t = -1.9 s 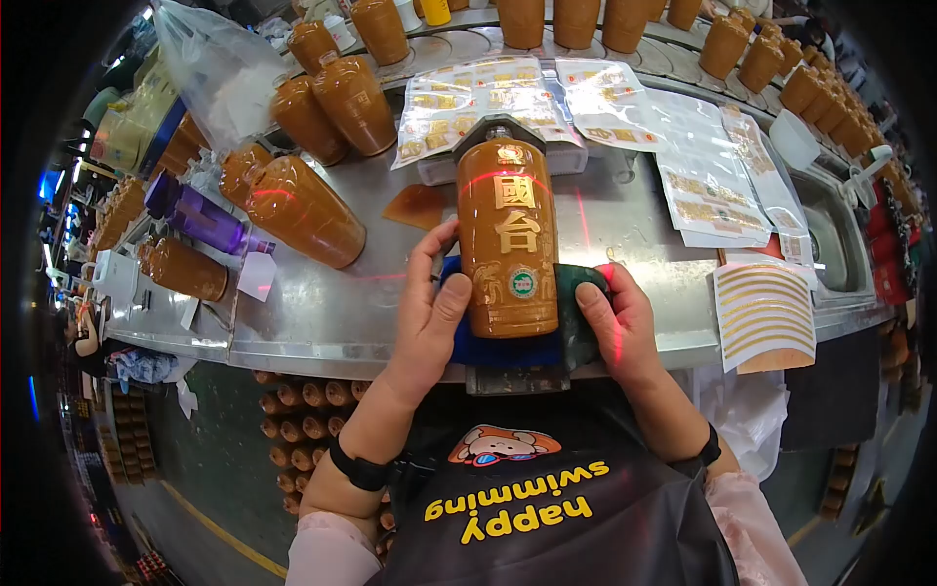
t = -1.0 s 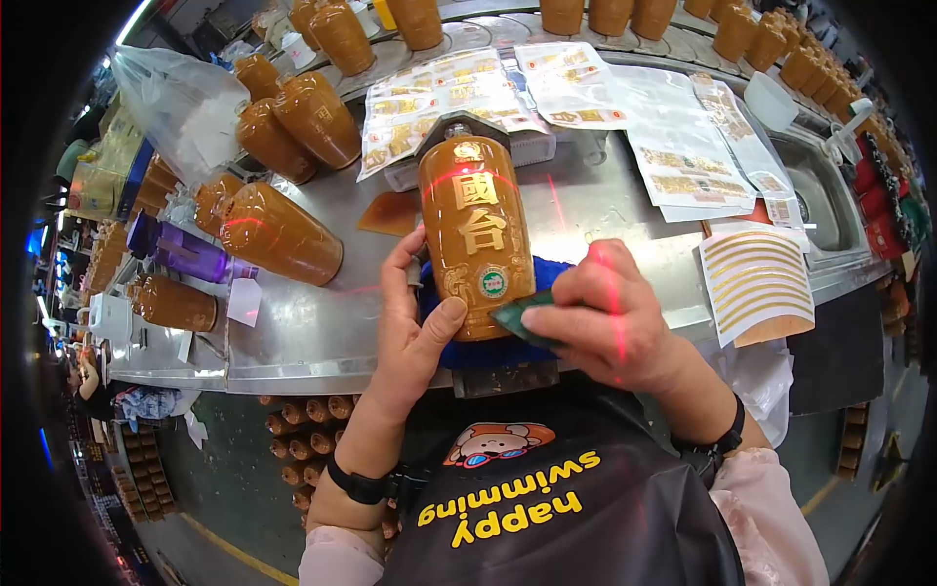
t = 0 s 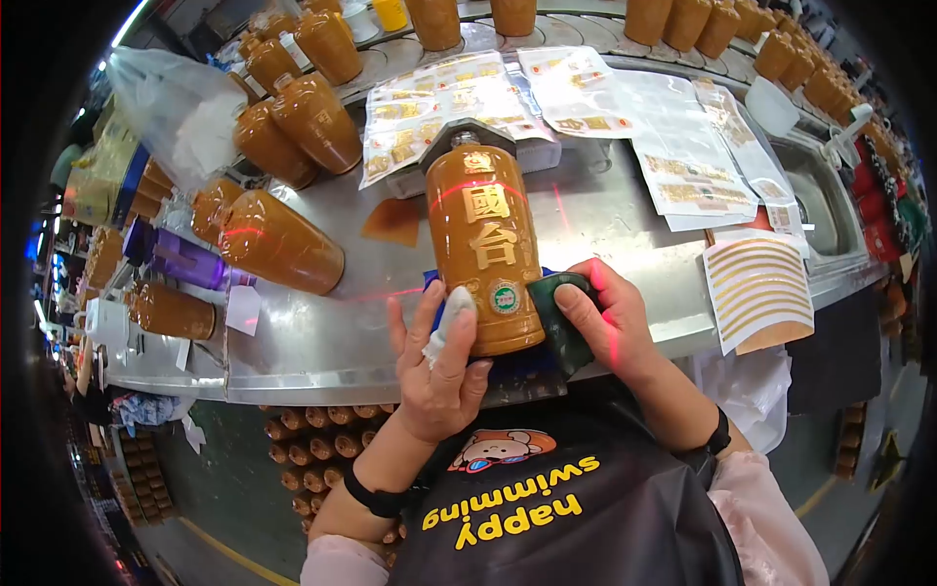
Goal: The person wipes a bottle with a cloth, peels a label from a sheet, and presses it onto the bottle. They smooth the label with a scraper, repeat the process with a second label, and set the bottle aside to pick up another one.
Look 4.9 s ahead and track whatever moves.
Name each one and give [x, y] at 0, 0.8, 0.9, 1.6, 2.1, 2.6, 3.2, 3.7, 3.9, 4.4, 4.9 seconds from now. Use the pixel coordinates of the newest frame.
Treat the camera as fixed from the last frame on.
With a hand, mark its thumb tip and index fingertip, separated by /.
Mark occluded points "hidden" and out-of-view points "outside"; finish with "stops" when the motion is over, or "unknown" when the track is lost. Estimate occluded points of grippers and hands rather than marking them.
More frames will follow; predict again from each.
brown ceramic bottle with gold lettering: [485, 243] [491, 251] [491, 253] [507, 257] [489, 252] [474, 255] stops
thin gold strip label: hidden hidden hidden [725, 236] [605, 323] [493, 354] [485, 346] [492, 345] stops
left hand: [485, 358]/[471, 307] [487, 350]/[426, 285] [486, 349]/[430, 285] [480, 349]/[437, 296] [480, 357]/[425, 299] [461, 355]/[457, 352] [482, 351]/[429, 288] [463, 341]/[429, 276] [448, 335]/[431, 276] [454, 337]/[433, 278] [458, 339]/[433, 277]
right hand: [555, 294]/[560, 287] [767, 278]/[751, 252] [766, 268]/[752, 244] [738, 244]/[739, 241] [640, 332]/[646, 326] [525, 365]/[532, 355] [522, 350]/[531, 341] [524, 352]/[536, 342] stops

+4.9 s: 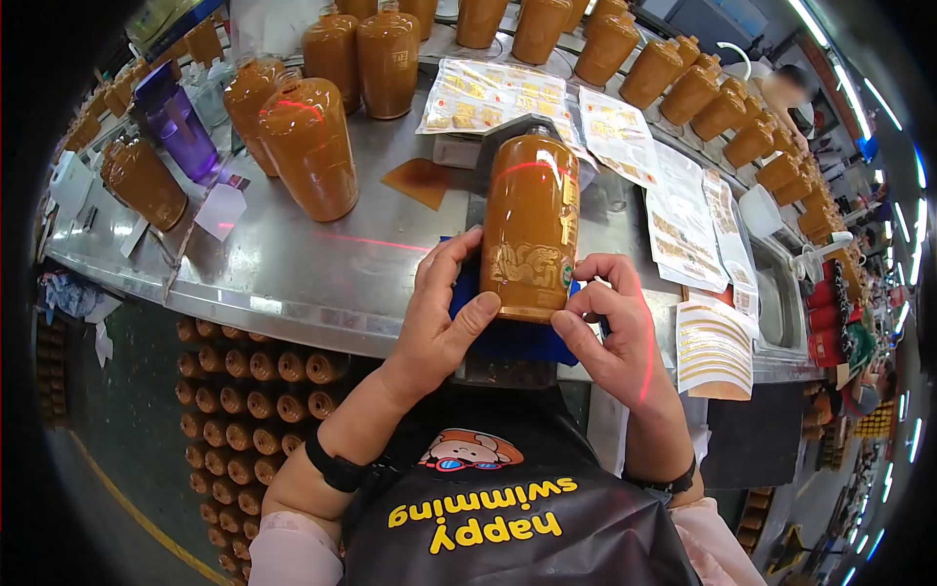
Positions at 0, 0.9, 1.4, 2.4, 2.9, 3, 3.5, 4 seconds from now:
thin gold strip label: [524, 314] [550, 317] [570, 319] stops
left hand: [494, 298]/[474, 238] [496, 335]/[507, 340] [516, 352]/[537, 353] [502, 343]/[519, 347] [501, 334]/[518, 347] [505, 337]/[525, 344] [515, 347]/[535, 349] [504, 349]/[527, 352]
right hand: [557, 324]/[569, 321] [589, 333]/[594, 336] [601, 336]/[610, 338] [608, 338]/[605, 336] [605, 337]/[602, 332] [610, 338]/[604, 335] [611, 333]/[609, 335] [602, 329]/[597, 327]

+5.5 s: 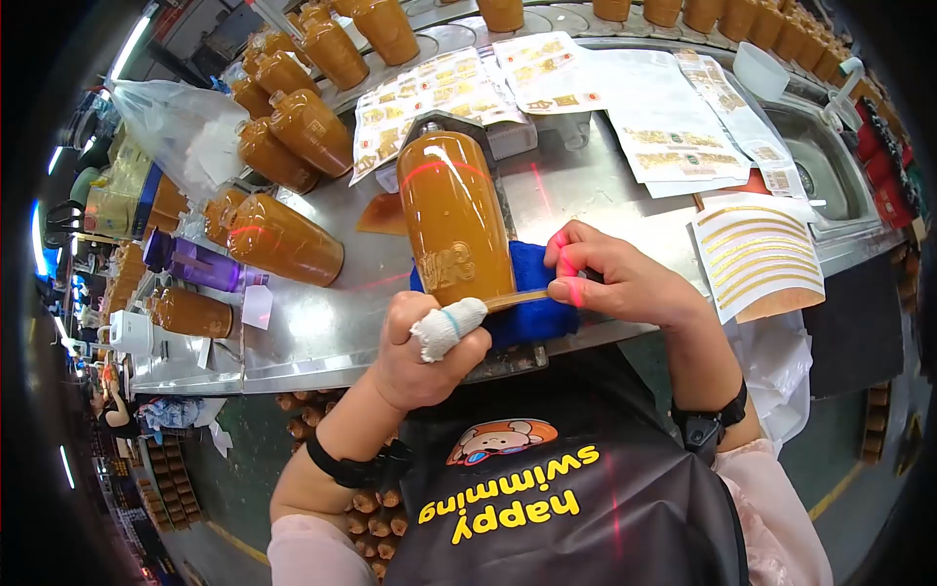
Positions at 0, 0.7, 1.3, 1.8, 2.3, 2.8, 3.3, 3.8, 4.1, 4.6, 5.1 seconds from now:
dark green scraper: hidden hidden hidden hidden hidden hidden hidden [524, 289] [511, 298] [546, 300] [547, 302]
thin gold strip label: [514, 299] [507, 301] [499, 302] [495, 305] [489, 309] [478, 312] [475, 312] [473, 312] [466, 315] hidden hidden
left hand: [467, 344]/[480, 342] [467, 343]/[480, 342] [466, 343]/[477, 338] [487, 337]/[511, 331] [474, 307]/[438, 250] [450, 337]/[429, 297] [492, 339]/[512, 325] [474, 319]/[443, 259] [485, 317]/[438, 253] [467, 322]/[475, 301] [468, 320]/[473, 301]
right hand: [553, 297]/[565, 288] [544, 298]/[558, 295] [529, 300]/[539, 285] [534, 297]/[545, 287] [518, 319]/[530, 296] [514, 320]/[533, 299] [526, 295]/[527, 267] [522, 268]/[525, 242] [507, 272]/[511, 249] [537, 283]/[534, 255] [542, 289]/[530, 263]

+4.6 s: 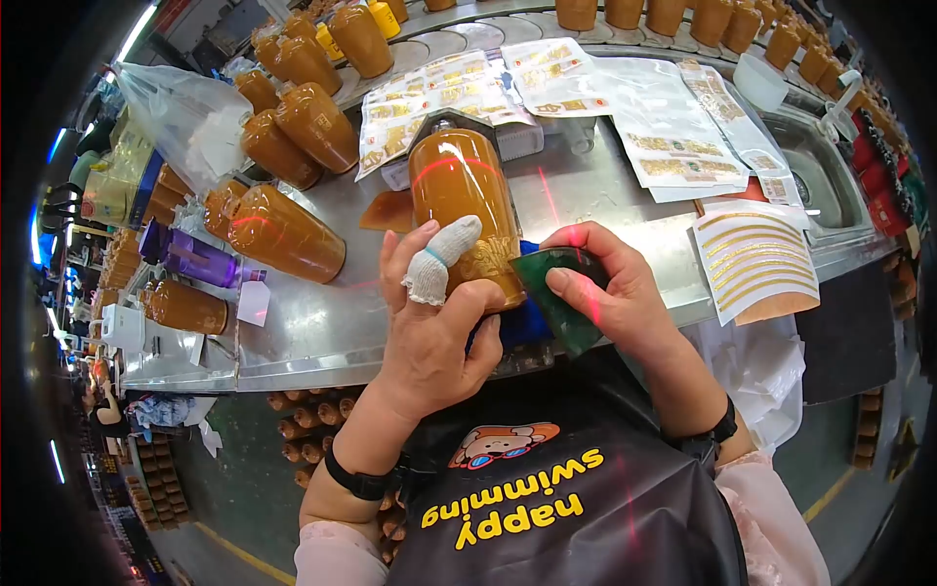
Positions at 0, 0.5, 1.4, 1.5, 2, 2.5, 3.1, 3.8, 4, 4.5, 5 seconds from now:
dark green scraper: [558, 297] [559, 299] [536, 311] [559, 298] [565, 297] [562, 303] [554, 308] [560, 307] [559, 306] [559, 306] [512, 307]
thin gold strip label: hidden hidden hidden hidden hidden hidden [495, 305] [487, 306] [500, 303] [496, 304] [469, 312]
left hand: [478, 318]/[488, 297] [479, 316]/[487, 296] [495, 310]/[464, 271] [487, 300]/[461, 257] [505, 301]/[471, 246] [490, 305]/[469, 247] [466, 305]/[447, 245] [465, 335]/[455, 318] [469, 339]/[479, 346] [465, 346]/[471, 344] [464, 330]/[454, 299]
right hand: [549, 280]/[546, 253] [554, 287]/[542, 261] [530, 306]/[515, 271] [553, 285]/[543, 258] [558, 280]/[552, 255] [554, 287]/[548, 261] [547, 294]/[540, 269] [554, 288]/[547, 265] [553, 290]/[545, 265] [552, 286]/[545, 264] [515, 287]/[523, 266]

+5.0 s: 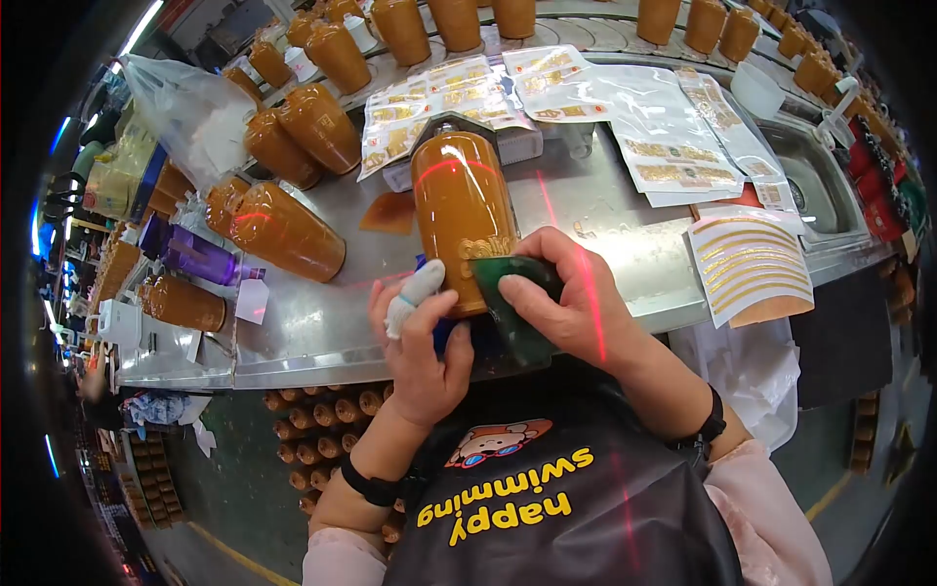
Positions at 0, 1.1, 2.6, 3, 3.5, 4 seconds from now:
dark green scraper: [511, 305] [532, 301] hidden hidden hidden hidden
clear label with gold square emblem and characters: hidden hidden [752, 148] [753, 153] [763, 152] [629, 90]
left hand: [463, 328]/[454, 297] [493, 312]/[440, 241] [451, 315]/[410, 269] [445, 326]/[406, 277] [450, 318]/[404, 275] [492, 319]/[418, 235]
right hand: [515, 285]/[522, 265] [521, 274]/[533, 264] [755, 154]/[738, 135] [756, 149]/[752, 149] [771, 142]/[773, 141] [651, 95]/[661, 93]

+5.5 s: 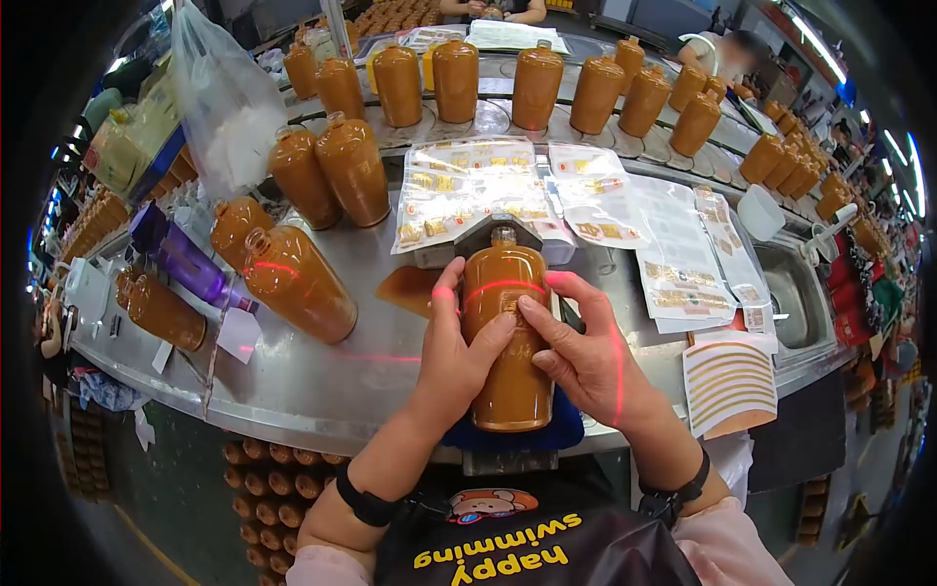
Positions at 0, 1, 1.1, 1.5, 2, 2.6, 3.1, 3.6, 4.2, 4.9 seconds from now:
dark green scraper: hidden hidden hidden hidden hidden hidden [520, 316] [537, 287] [571, 281] [495, 272]
left hand: [508, 316]/[466, 266] [503, 309]/[464, 260] [502, 309]/[465, 258] [471, 300]/[462, 259] [498, 318]/[464, 258] [501, 319]/[463, 261] [479, 320]/[459, 272] [479, 359]/[475, 299] [485, 428]/[487, 383] [459, 221]/[503, 240]
right hand: [534, 357]/[522, 305] [532, 353]/[521, 298] [532, 351]/[520, 297] [535, 354]/[527, 295] [530, 360]/[522, 304] [539, 355]/[537, 298] [520, 328]/[527, 305] [537, 282]/[540, 263] [557, 307]/[562, 287] [496, 277]/[501, 255]

